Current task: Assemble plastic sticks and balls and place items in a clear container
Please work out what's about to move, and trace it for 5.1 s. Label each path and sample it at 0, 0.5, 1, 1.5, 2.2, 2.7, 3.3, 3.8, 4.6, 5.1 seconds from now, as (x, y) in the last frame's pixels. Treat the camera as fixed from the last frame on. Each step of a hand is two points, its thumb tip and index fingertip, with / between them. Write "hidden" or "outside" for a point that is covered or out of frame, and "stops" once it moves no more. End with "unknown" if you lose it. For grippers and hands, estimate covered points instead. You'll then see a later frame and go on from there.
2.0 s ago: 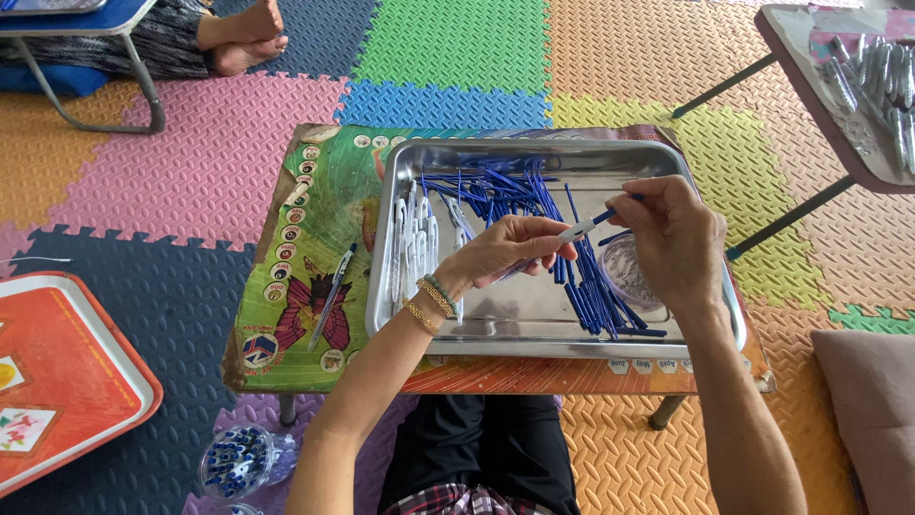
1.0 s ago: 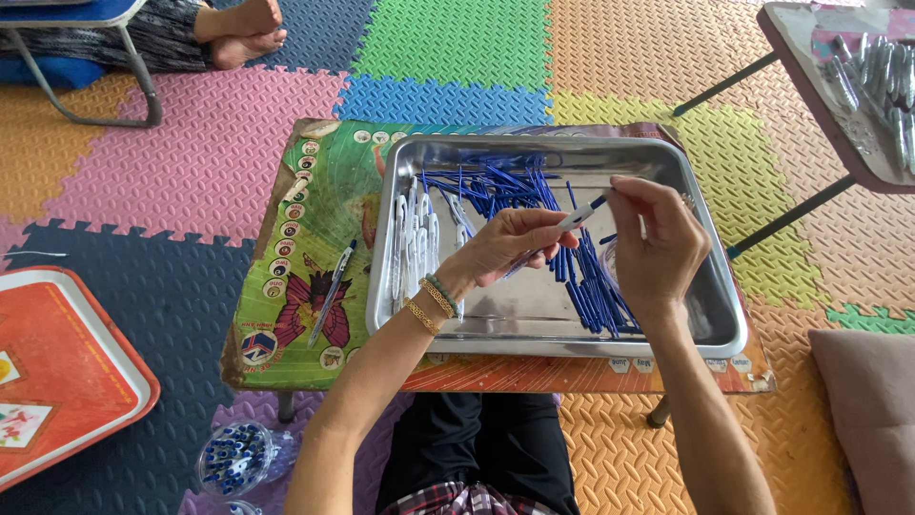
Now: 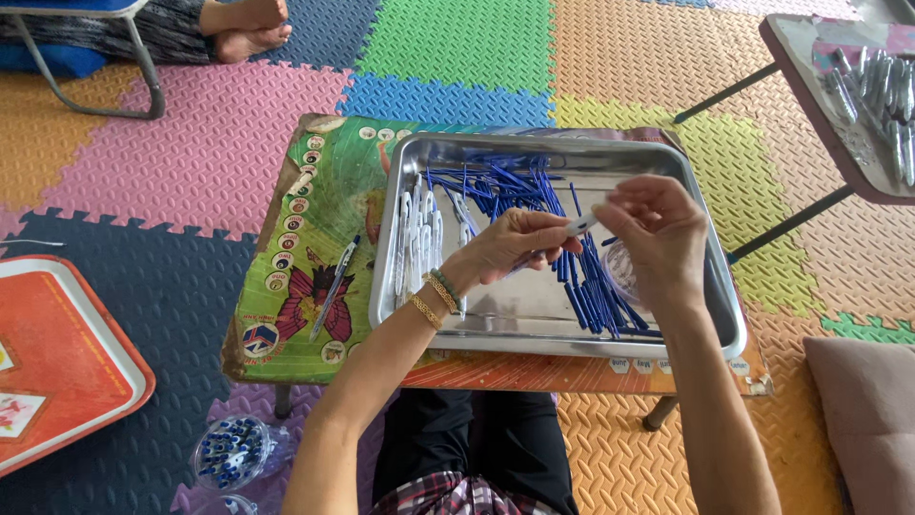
right hand: (589, 207)/(618, 184) (588, 203)/(600, 195) (597, 210)/(626, 184) (602, 207)/(613, 191) (608, 208)/(630, 197) (604, 199)/(617, 192) (599, 208)/(617, 205) (588, 210)/(615, 201) (599, 207)/(615, 195) (595, 208)/(622, 202)

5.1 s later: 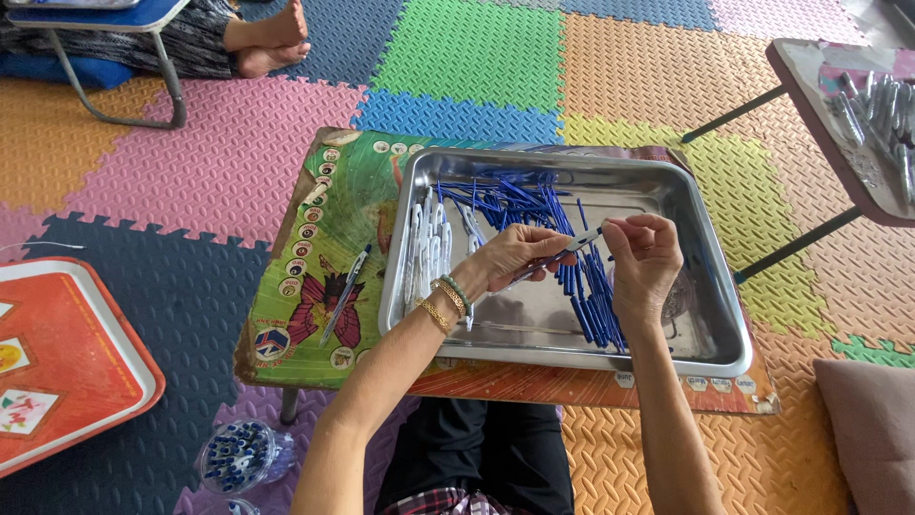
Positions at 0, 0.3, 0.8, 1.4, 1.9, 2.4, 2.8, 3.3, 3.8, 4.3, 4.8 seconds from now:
left hand: (566, 243)/(574, 243) (568, 241)/(575, 241) (574, 247)/(586, 227) (573, 238)/(587, 231) (570, 245)/(577, 241) (573, 240)/(579, 237) (575, 245)/(581, 241) (570, 241)/(577, 238) (572, 243)/(580, 238) (571, 280)/(582, 258) (571, 274)/(579, 253)
right hand: (604, 222)/(631, 216) (601, 223)/(617, 223) (605, 222)/(613, 206) (591, 228)/(597, 221) (593, 229)/(617, 218) (588, 229)/(598, 228) (597, 225)/(611, 216) (593, 228)/(612, 219) (600, 225)/(612, 213) (615, 226)/(636, 223) (607, 230)/(612, 226)

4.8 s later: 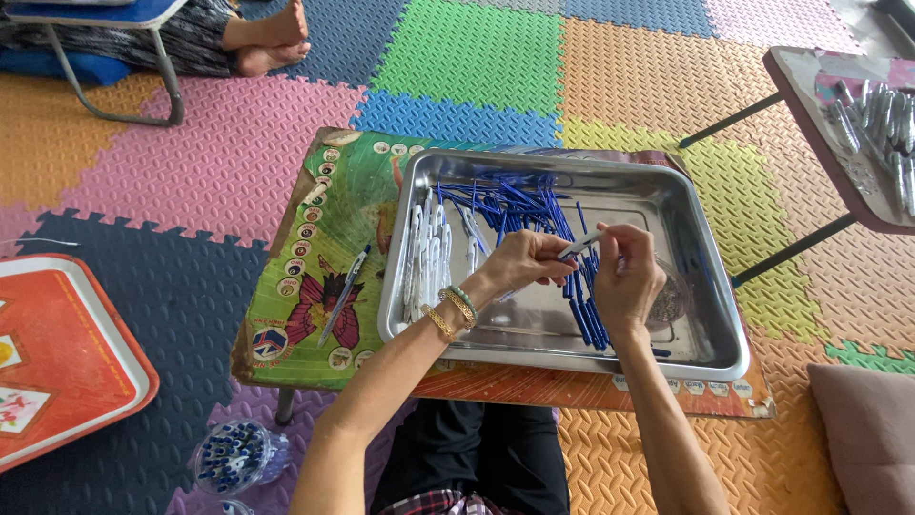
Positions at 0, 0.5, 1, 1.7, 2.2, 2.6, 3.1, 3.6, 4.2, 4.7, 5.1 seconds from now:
clear pen with blue button: (555, 262) (558, 257) (555, 255) (560, 256) (555, 258) (554, 262) (483, 239) (315, 287) (378, 290) (410, 313) (415, 311)
clear pen with blue button: (345, 293) (345, 293) (345, 293) (345, 293) (345, 293) (345, 293) (345, 293) (345, 293) (384, 297) (417, 318) (424, 317)
left hand: (570, 275)/(578, 255) (571, 271)/(579, 251) (570, 265)/(578, 247) (571, 242)/(582, 244) (569, 247)/(576, 243) (571, 248)/(580, 246) (495, 219)/(506, 229) (348, 298)/(331, 291) (391, 301)/(399, 286) (426, 321)/(434, 313) (440, 317)/(447, 306)
right hand: (606, 232)/(611, 228) (605, 232)/(622, 222) (606, 238)/(622, 233) (613, 229)/(630, 221) (616, 233)/(631, 220) (616, 232)/(630, 219) (606, 232)/(613, 227) (591, 241)/(593, 233) (464, 252)/(466, 220) (446, 281)/(443, 244) (458, 278)/(452, 241)

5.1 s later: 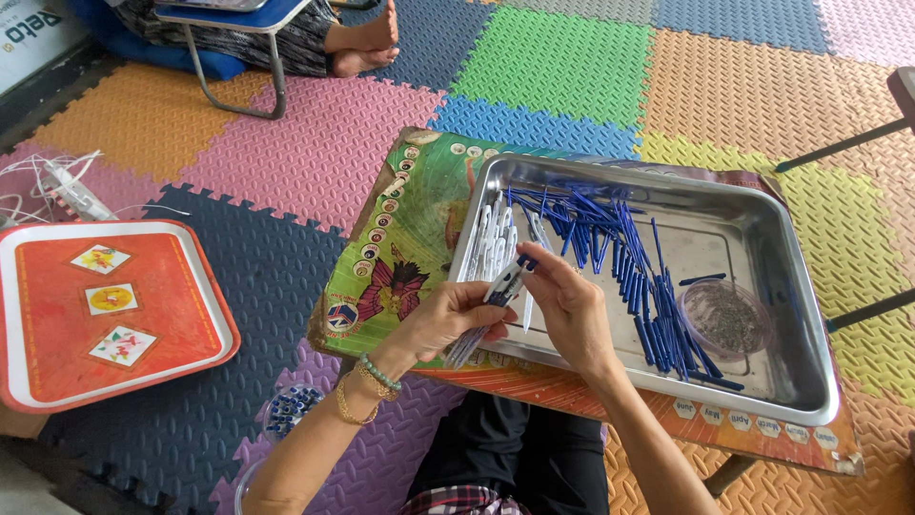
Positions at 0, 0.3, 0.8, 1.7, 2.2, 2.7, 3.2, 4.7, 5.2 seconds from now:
clear pen with blue button: (483, 305) (445, 294) (204, 408) (466, 353) (460, 363) (299, 401) (281, 485) hidden hidden
clear pen with blue button: (492, 310) (451, 298) (211, 406) (474, 358) (468, 370) (307, 403) (289, 485) hidden hidden
left hand: (506, 314)/(514, 304) (467, 309)/(474, 296) (212, 398)/(213, 383) (465, 380)/(471, 370) (481, 378)/(487, 365) (321, 416)/(311, 425) (304, 494)/(295, 481) (566, 244)/(558, 242) (577, 253)/(579, 251)
right hand: (530, 277)/(528, 241) (574, 302)/(570, 268) (651, 326)/(639, 314) (505, 329)/(507, 300) (514, 324)/(517, 313) (610, 329)/(601, 321) (663, 328)/(656, 321) (586, 265)/(587, 258) (592, 263)/(594, 257)

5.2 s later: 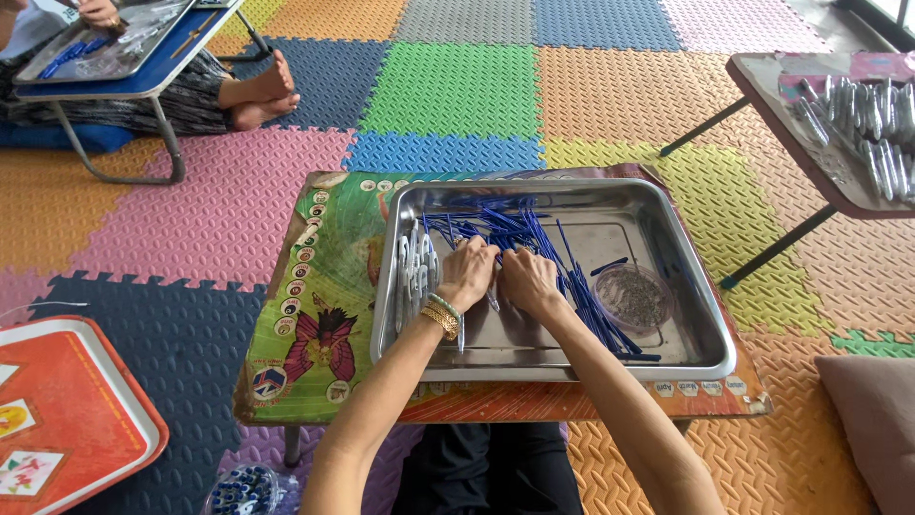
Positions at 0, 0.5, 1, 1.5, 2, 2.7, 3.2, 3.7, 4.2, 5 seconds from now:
thin blue ink refill: hidden hidden (513, 272) (507, 288) (506, 276) (508, 270) (512, 256) (553, 249) (601, 266) (614, 270)
left hand: (493, 265)/(496, 262) (499, 271)/(506, 251) (521, 279)/(529, 262) (520, 284)/(526, 277) (514, 278)/(519, 246) (514, 272)/(519, 254) (519, 263)/(520, 253) (557, 268)/(560, 257) (601, 292)/(602, 273) (617, 292)/(618, 278)
right hand: (507, 272)/(509, 266) (543, 290)/(537, 279) (623, 293)/(619, 291) (607, 309)/(604, 302) (619, 292)/(614, 285) (612, 301)/(606, 299) (627, 292)/(625, 279) (620, 306)/(623, 295) (619, 292)/(626, 282) (630, 281)/(634, 274)

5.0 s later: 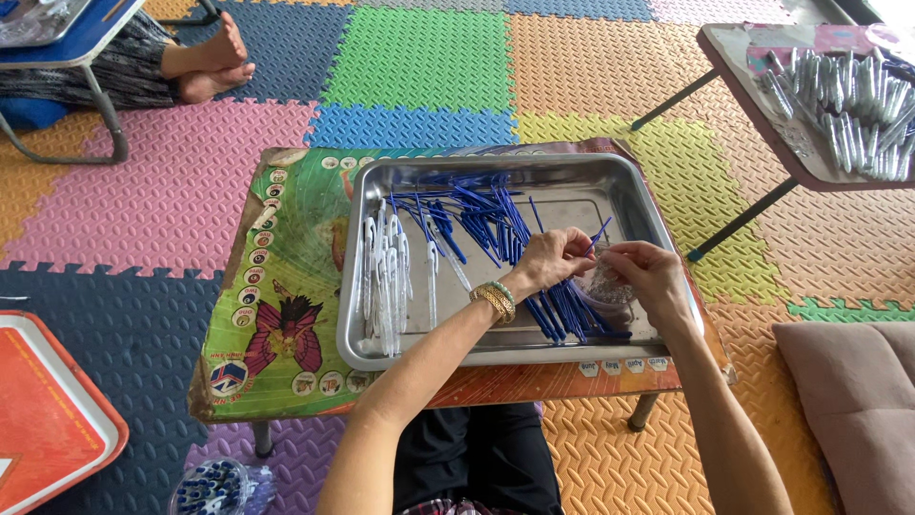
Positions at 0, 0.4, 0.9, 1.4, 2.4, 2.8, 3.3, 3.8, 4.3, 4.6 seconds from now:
thin blue ink refill: (589, 243) (589, 244) (583, 242) (580, 242) (545, 210) (531, 208) (533, 213) (529, 214) (444, 176) (429, 165)
left hand: (592, 265)/(593, 251) (588, 265)/(589, 252) (586, 256)/(583, 246) (585, 254)/(579, 247) (561, 213)/(554, 209) (545, 208)/(539, 203) (547, 216)/(543, 210) (550, 240)/(546, 232) (463, 197)/(456, 180) (449, 184)/(448, 174)
right hand: (605, 254)/(609, 247) (589, 267)/(589, 259) (594, 264)/(601, 261) (595, 277)/(592, 261) (556, 266)/(567, 256) (555, 262)/(568, 257) (548, 264)/(559, 259) (537, 254)/(551, 243) (468, 286)/(470, 275) (516, 297)/(518, 287)

